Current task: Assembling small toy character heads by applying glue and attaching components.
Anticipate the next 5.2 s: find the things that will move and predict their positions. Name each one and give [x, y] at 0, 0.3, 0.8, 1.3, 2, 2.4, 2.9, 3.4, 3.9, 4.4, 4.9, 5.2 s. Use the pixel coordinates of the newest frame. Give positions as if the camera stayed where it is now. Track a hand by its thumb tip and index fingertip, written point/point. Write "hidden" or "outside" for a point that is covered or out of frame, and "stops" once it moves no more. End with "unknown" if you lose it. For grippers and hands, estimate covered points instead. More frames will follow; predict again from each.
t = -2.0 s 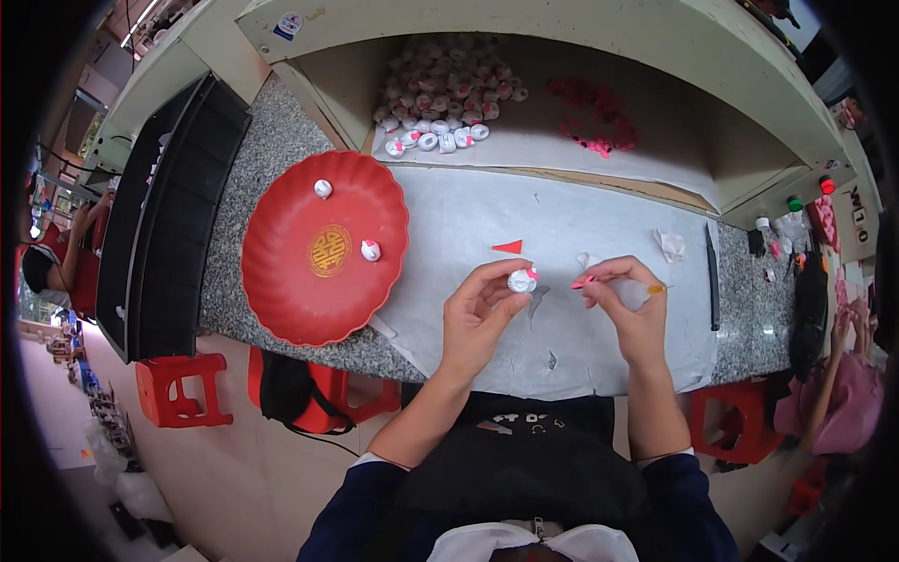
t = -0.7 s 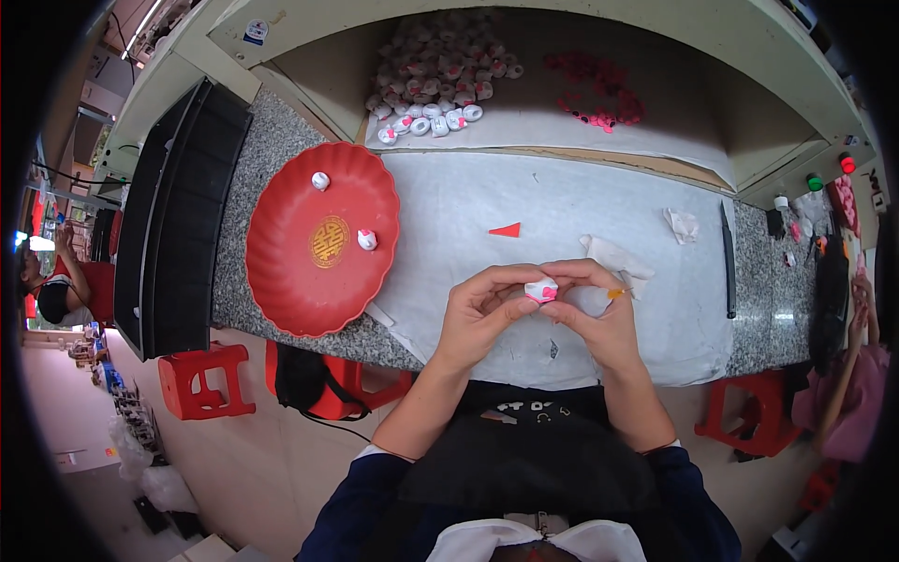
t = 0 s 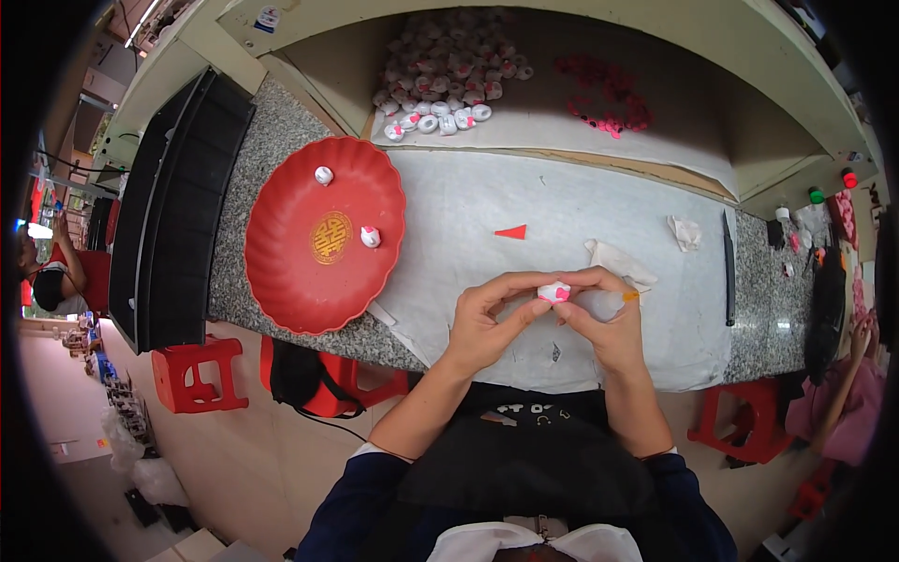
translucent glue bottle with orange nozzle: [607, 303] [611, 313] [621, 288] [619, 284] [632, 295] [605, 323] [601, 325] [607, 327] [605, 325] [604, 325] [601, 325] [643, 303]
white toy head with pink bow: [553, 292] [566, 304] [287, 218] stops
white toy head with pink bow: [465, 118] [465, 118] [465, 118] [489, 169] [525, 258] [521, 265] stops
left hand: [544, 311]/[550, 283] [551, 323]/[560, 296] [436, 168]/[422, 128] [469, 127]/[476, 110] [532, 279]/[521, 235] [529, 287]/[519, 246] [535, 289]/[524, 250] [533, 291]/[525, 250] [531, 290]/[519, 249] [536, 293]/[526, 252] [535, 291]/[531, 254] [532, 289]/[525, 247]
right hand: [558, 307]/[559, 280] [563, 319]/[565, 295] [606, 306]/[616, 267] [606, 301]/[611, 267] [618, 311]/[654, 283] [574, 340]/[624, 316] [570, 342]/[615, 319] [579, 341]/[620, 321] [578, 338]/[619, 318] [576, 340]/[618, 317] [571, 339]/[611, 316] [614, 313]/[659, 288]

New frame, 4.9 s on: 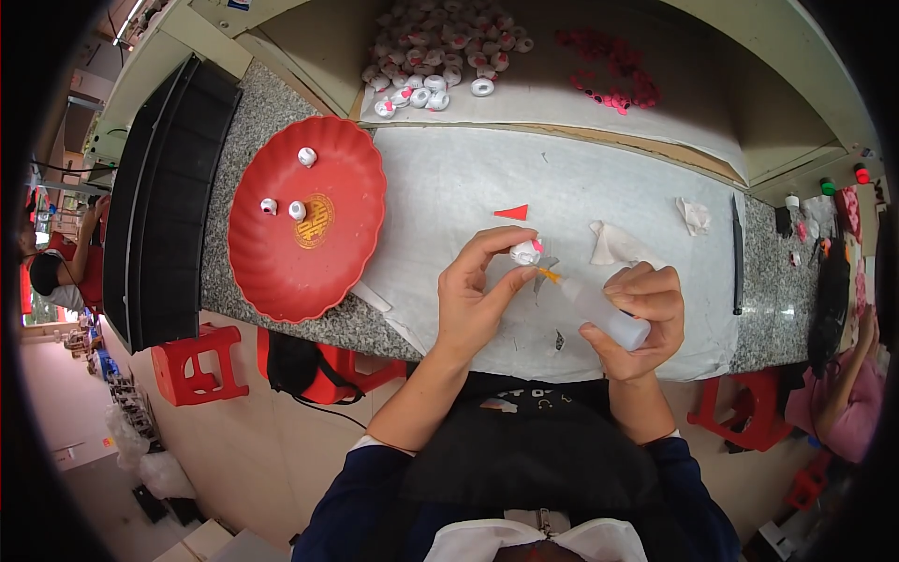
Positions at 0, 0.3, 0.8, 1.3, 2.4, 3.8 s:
translucent glue bottle with orange nozzle: [607, 313] [652, 289] [608, 92] [646, 217] [607, 273] [610, 285]
white toy head with pink bow: [525, 251] [525, 247] [512, 242] [515, 249] [540, 264] [556, 283]
small pink toy part: hidden hidden hidden [596, 212] [552, 268] [570, 277]
left hand: [533, 273]/[528, 234] [530, 272]/[521, 225] [519, 263]/[504, 221] [525, 272]/[510, 229] [540, 284]/[539, 249] [550, 286]/[558, 260]
right hand: [574, 328]/[618, 303] [621, 300]/[670, 273] [606, 102]/[613, 89] [603, 217]/[604, 209] [557, 279]/[569, 266] [563, 287]/[568, 262]

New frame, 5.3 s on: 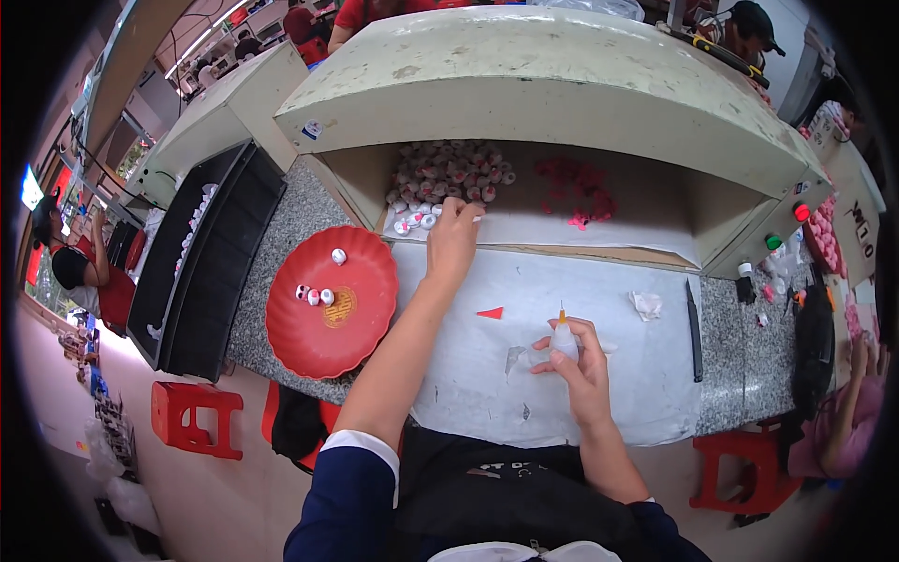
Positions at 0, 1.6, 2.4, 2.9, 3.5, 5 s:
translucent glue bottle with orange nozzle: [565, 341] [561, 376] [561, 376] [570, 368] [558, 209] [555, 357]
left hand: [474, 226]/[478, 212] [506, 350]/[503, 318] [512, 356]/[510, 326] [512, 351]/[514, 324] [505, 343]/[501, 318] [510, 357]/[514, 334]
right hand: [554, 355]/[558, 330] [537, 388]/[575, 370] [533, 389]/[575, 367] [550, 377]/[586, 360] [564, 220]/[566, 204] [521, 363]/[529, 343]

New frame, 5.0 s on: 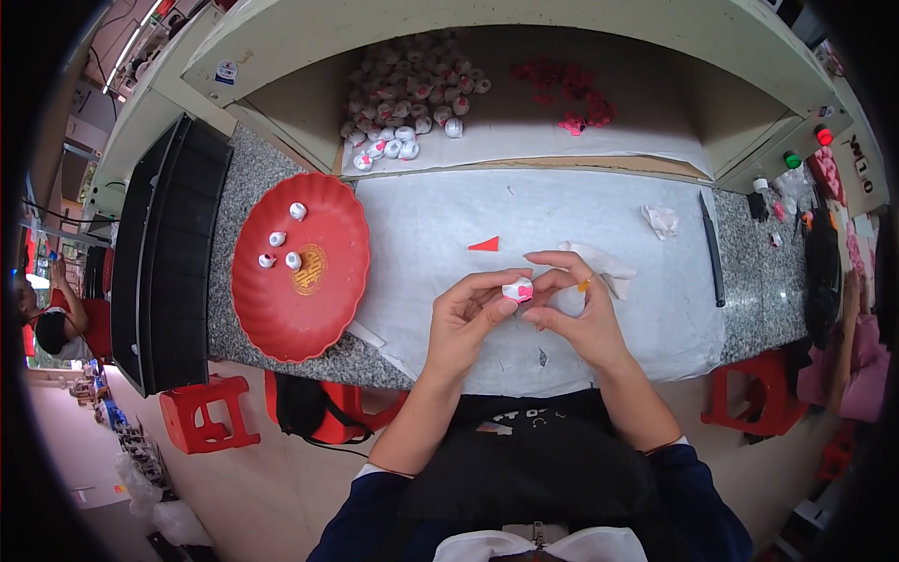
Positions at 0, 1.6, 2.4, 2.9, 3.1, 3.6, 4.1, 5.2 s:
translucent glue bottle with orange nozzle: [569, 298] [569, 299] [541, 292] [809, 247] [832, 229] [666, 270] [616, 293] [592, 321]
white toy head with pink bow: [517, 289] [513, 298] [299, 279] stops
white toy head with pink bow: [454, 128] [454, 128] [471, 209] [482, 268] [490, 267] [497, 271] [499, 274] [504, 278]
left hand: [513, 303]/[514, 274] [517, 323]/[517, 295] [436, 138]/[450, 125] [470, 271]/[474, 255] [480, 277]/[478, 252] [499, 285]/[492, 260] [506, 291]/[491, 257] [509, 296]/[497, 262]
right hand: [528, 310]/[534, 283] [525, 317]/[523, 290] [527, 314]/[534, 277] [802, 242]/[813, 238] [823, 225]/[831, 223] [662, 283]/[664, 242] [595, 307]/[626, 280] [560, 335]/[600, 309]

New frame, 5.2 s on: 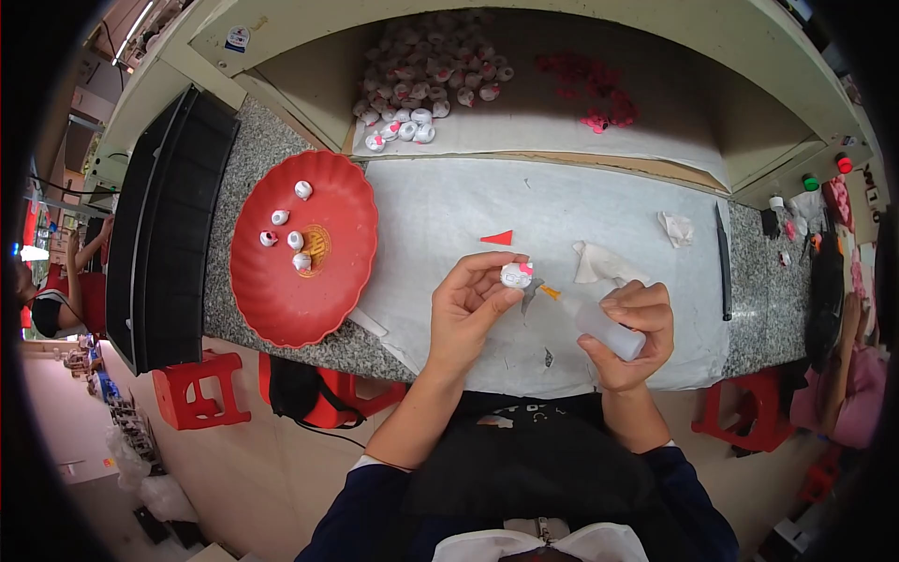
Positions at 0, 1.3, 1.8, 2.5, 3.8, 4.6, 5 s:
translucent glue bottle with orange nozzle: [605, 327] [603, 327] [623, 130] [632, 245] [591, 290] stops
white toy head with pink bow: [517, 275] [525, 276] [503, 270] [505, 279] [532, 289] [541, 293] [542, 297]
small pink toy part: hidden hidden hidden [589, 231] [538, 289] [550, 295] [551, 298]
left hand: [521, 294]/[510, 257] [526, 294]/[525, 263] [511, 287]/[500, 251] [511, 294]/[500, 256] [529, 305]/[524, 270] [532, 310]/[536, 278] [531, 311]/[535, 280]
right hand: [571, 338]/[614, 316] [572, 338]/[606, 315] [617, 146]/[620, 122] [593, 244]/[587, 222] [543, 302]/[555, 287] [547, 309]/[545, 281] [549, 310]/[546, 282]

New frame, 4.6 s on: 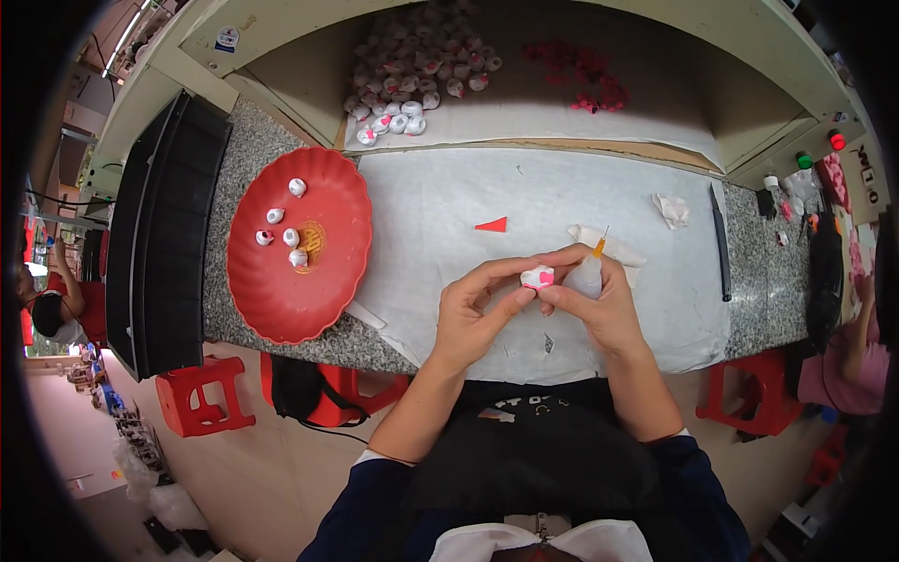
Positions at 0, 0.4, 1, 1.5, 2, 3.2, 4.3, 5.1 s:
translucent glue bottle with orange nozzle: [584, 277] [586, 279] [583, 278] [631, 274] [617, 281] [611, 291] [594, 316] [592, 316]
white toy head with pink bow: [537, 277] [538, 280] [534, 282] [333, 250] [293, 212] stops
small pink toy part: [546, 280] [548, 283] [544, 282] [341, 247] hidden hidden hidden hidden
left hand: [529, 295]/[532, 263] [528, 296]/[531, 265] [532, 296]/[535, 269] [340, 262]/[322, 232] [467, 87]/[471, 66] [511, 274]/[504, 239] [514, 282]/[504, 242] [518, 285]/[510, 243]
right hand: [544, 293]/[541, 266] [546, 294]/[542, 266] [545, 292]/[543, 272] [591, 278]/[590, 259] [588, 286]/[603, 249] [600, 303]/[625, 278] [558, 330]/[609, 305] [556, 332]/[605, 303]

